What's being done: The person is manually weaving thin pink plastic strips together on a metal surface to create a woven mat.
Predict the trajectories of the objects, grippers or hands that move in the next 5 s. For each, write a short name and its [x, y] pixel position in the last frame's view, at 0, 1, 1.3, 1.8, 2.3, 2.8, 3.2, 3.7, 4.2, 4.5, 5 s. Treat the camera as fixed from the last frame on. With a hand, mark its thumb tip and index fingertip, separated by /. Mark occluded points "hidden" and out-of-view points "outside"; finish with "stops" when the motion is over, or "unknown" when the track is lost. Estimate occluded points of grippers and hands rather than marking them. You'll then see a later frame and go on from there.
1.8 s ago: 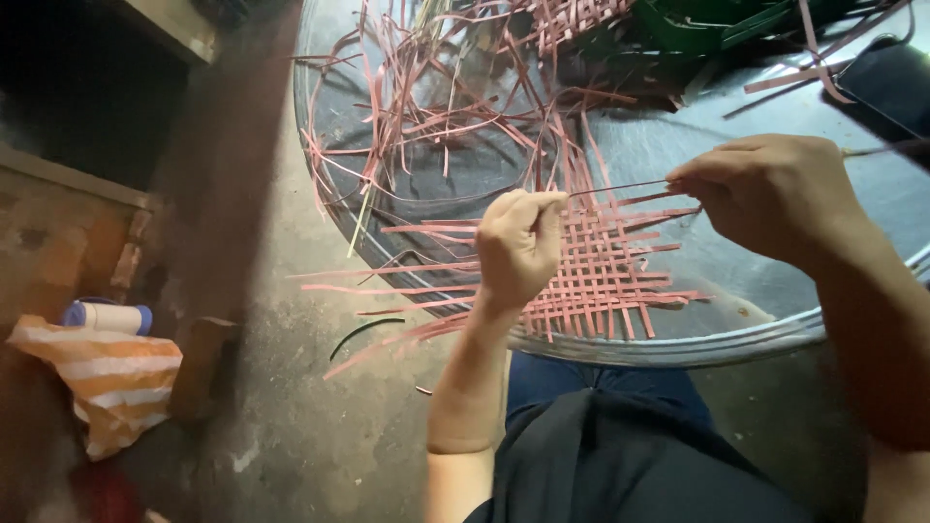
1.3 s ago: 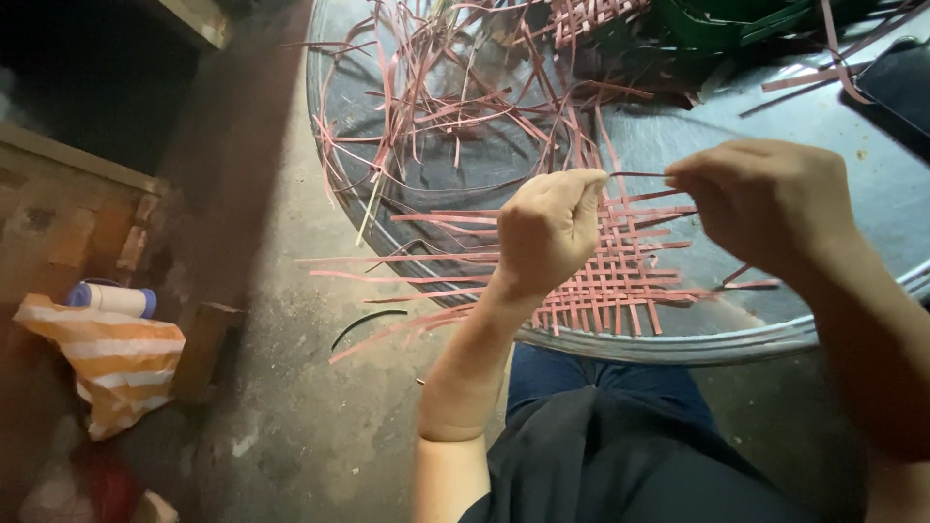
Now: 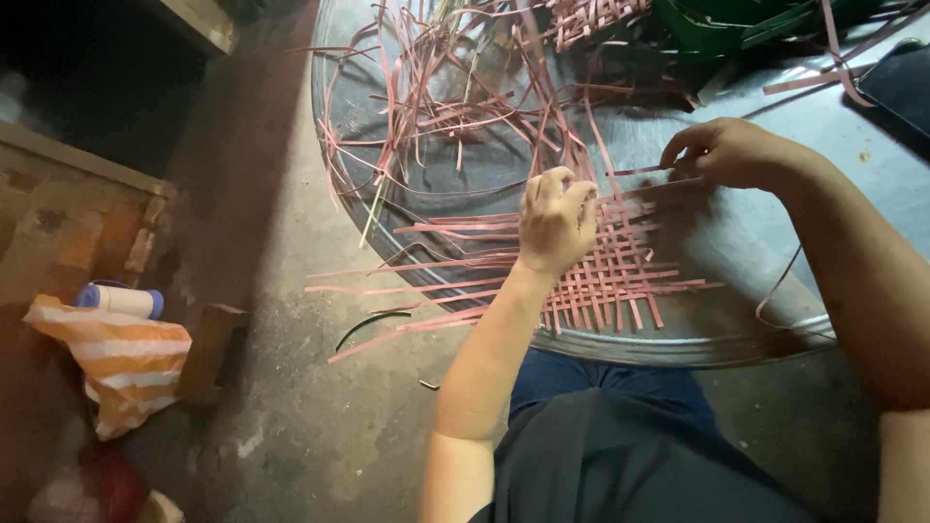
long pink plastic strip: [647, 171] [668, 213] [683, 211] [686, 216] [687, 217] [697, 228] [770, 251] [749, 223] [751, 219] [753, 219] [760, 217]
left hand: [591, 198]/[589, 192] [579, 204]/[585, 192] [590, 213]/[588, 192] [588, 214]/[587, 197] [587, 215]/[586, 196] [593, 218]/[594, 194] [612, 213]/[603, 200] stops
right hand: [686, 170]/[664, 171] [588, 138]/[587, 140] [587, 152]/[587, 155] [593, 152]/[596, 157] [592, 156]/[594, 168] [602, 172]/[602, 180] [686, 150]/[665, 145] [654, 181]/[636, 175] [650, 180]/[646, 183] [656, 179]/[651, 180] [672, 178]/[644, 179]

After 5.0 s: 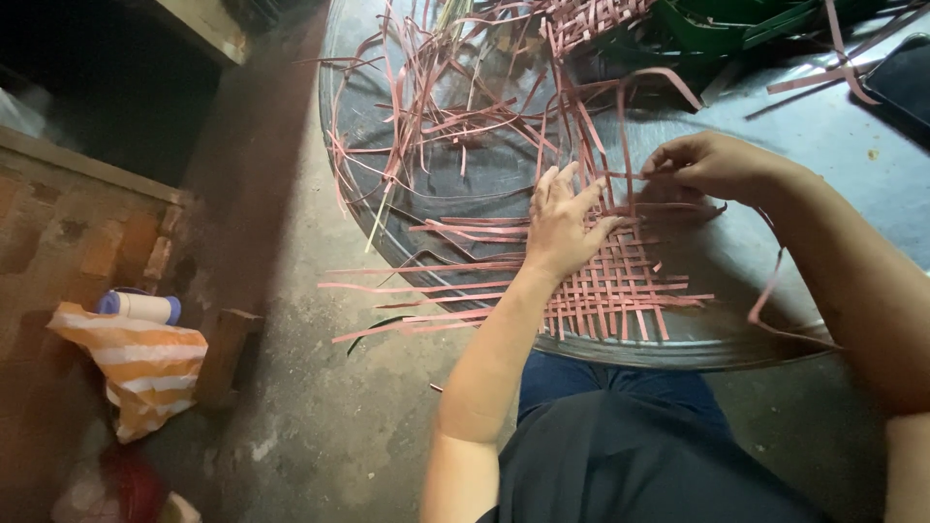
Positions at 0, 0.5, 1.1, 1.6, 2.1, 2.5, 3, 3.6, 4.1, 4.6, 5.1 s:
long pink plastic strip: [764, 218] [775, 249] [776, 254] [772, 247] [650, 184] [711, 110] stops
left hand: [617, 220]/[603, 182] [616, 219]/[593, 190] [582, 198]/[586, 176] [597, 200]/[592, 191] [591, 210]/[592, 194] [590, 211]/[591, 193] [586, 190]/[589, 186] [580, 174]/[583, 154] [588, 147]/[578, 131] [590, 120]/[580, 118] [597, 122]/[584, 122]
right hand: [675, 180]/[646, 181] [657, 169]/[648, 175] [665, 177]/[642, 190] [654, 188]/[624, 180] [641, 172]/[632, 161] [610, 194]/[602, 185] [610, 197]/[610, 190] stops

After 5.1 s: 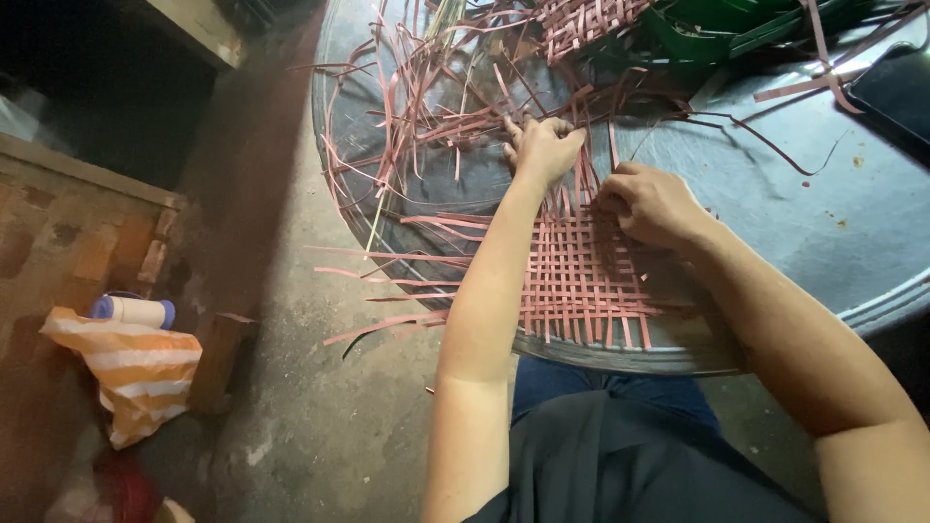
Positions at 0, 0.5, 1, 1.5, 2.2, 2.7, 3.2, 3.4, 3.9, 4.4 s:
left hand: [588, 129]/[575, 129] [587, 133]/[579, 132] [587, 155]/[581, 151] [589, 154]/[586, 153] [614, 163]/[609, 166] [582, 189]/[591, 157] [579, 220]/[573, 166] [581, 223]/[567, 168] [584, 220]/[581, 193] [561, 213]/[581, 200]

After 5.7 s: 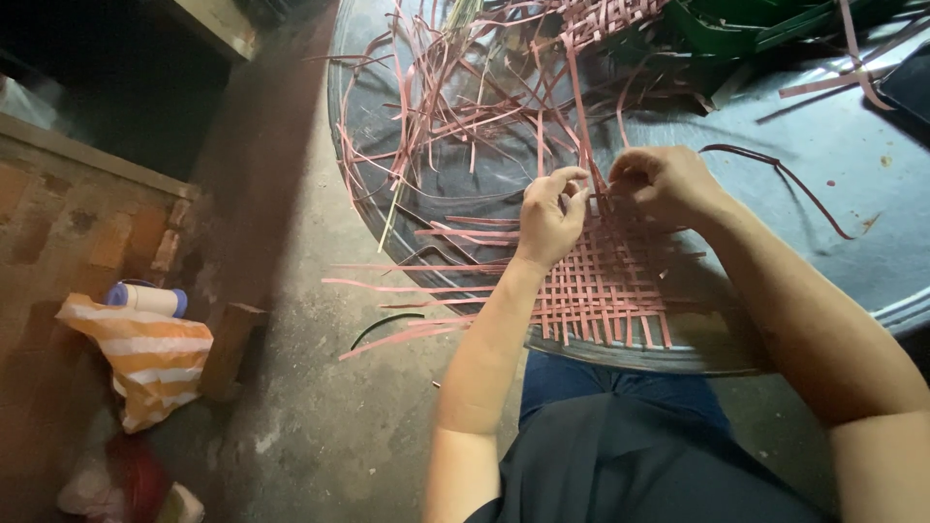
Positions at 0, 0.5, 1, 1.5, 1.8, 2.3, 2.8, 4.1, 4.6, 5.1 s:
long pink plastic strip: [719, 148] [762, 145] [679, 175] [763, 178] [681, 190] [664, 195] [723, 195] [705, 140] stops
left hand: [587, 195]/[588, 178] [577, 201]/[594, 198] [582, 201]/[592, 193] [570, 199]/[586, 185] [569, 196]/[581, 183] [571, 214]/[575, 216] [569, 210]/[575, 204] [569, 209]/[591, 200] [568, 214]/[588, 205] [574, 205]/[584, 201]
right hand: [632, 191]/[612, 179] [664, 172]/[653, 165] [679, 192]/[652, 182] [678, 196]/[652, 196] [669, 198]/[655, 194] [649, 183]/[645, 166] [594, 211]/[587, 207] [612, 207]/[598, 204] [603, 210]/[597, 207] [599, 208]/[598, 205]

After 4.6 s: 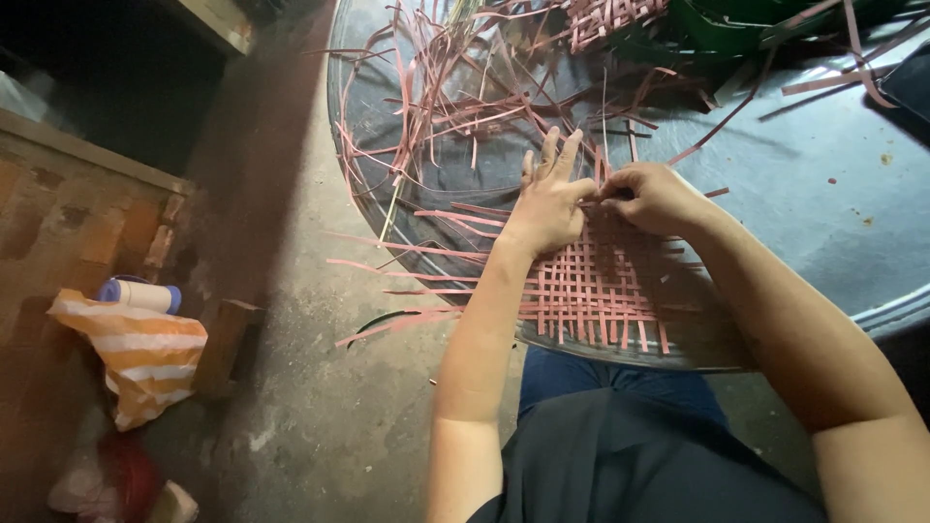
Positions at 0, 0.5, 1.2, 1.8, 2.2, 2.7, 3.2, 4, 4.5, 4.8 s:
left hand: [572, 210]/[592, 201] [578, 201]/[588, 198] [563, 198]/[581, 175] [577, 197]/[585, 165] [573, 206]/[573, 176] [569, 209]/[564, 201] [567, 212]/[566, 190] [565, 213]/[562, 190] [566, 225]/[576, 212] [573, 215]/[572, 213]

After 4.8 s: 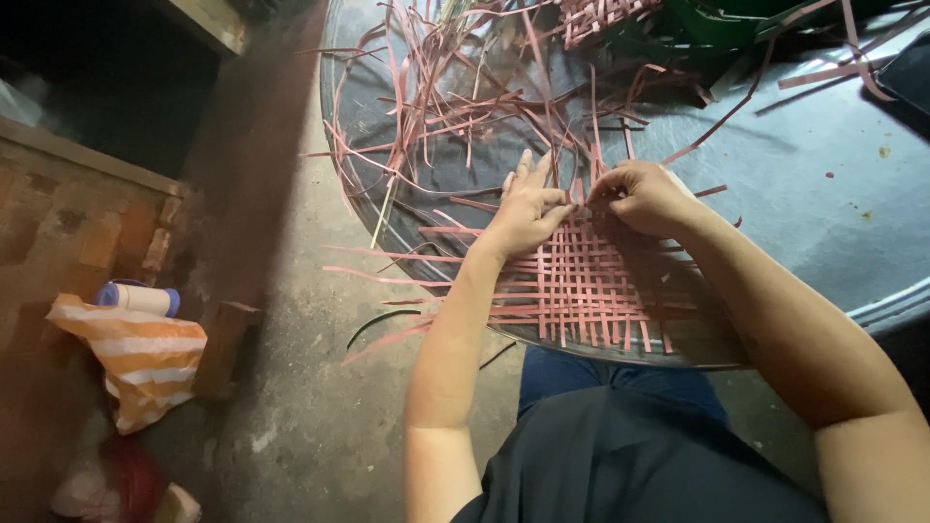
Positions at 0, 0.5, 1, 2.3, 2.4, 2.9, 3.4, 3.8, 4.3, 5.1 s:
long pink plastic strip: [703, 138] [704, 135] [703, 139] [671, 190] [670, 192] [667, 201] [726, 190] [728, 184] [730, 177] [729, 167]
left hand: [569, 212]/[569, 211] [568, 212]/[570, 212] [567, 217]/[569, 211] [573, 213]/[567, 226] [574, 212]/[572, 221] [562, 211]/[569, 226] [556, 212]/[572, 208] [547, 216]/[569, 210] [552, 211]/[579, 190] [568, 184]/[557, 172]
right hand: [605, 204]/[590, 201] [604, 205]/[591, 201] [598, 210]/[588, 207] [692, 190]/[672, 194] [697, 189]/[668, 189] [666, 186]/[658, 187] [578, 220]/[572, 212] [572, 223]/[565, 212] [578, 228]/[566, 216] [580, 222]/[574, 219]

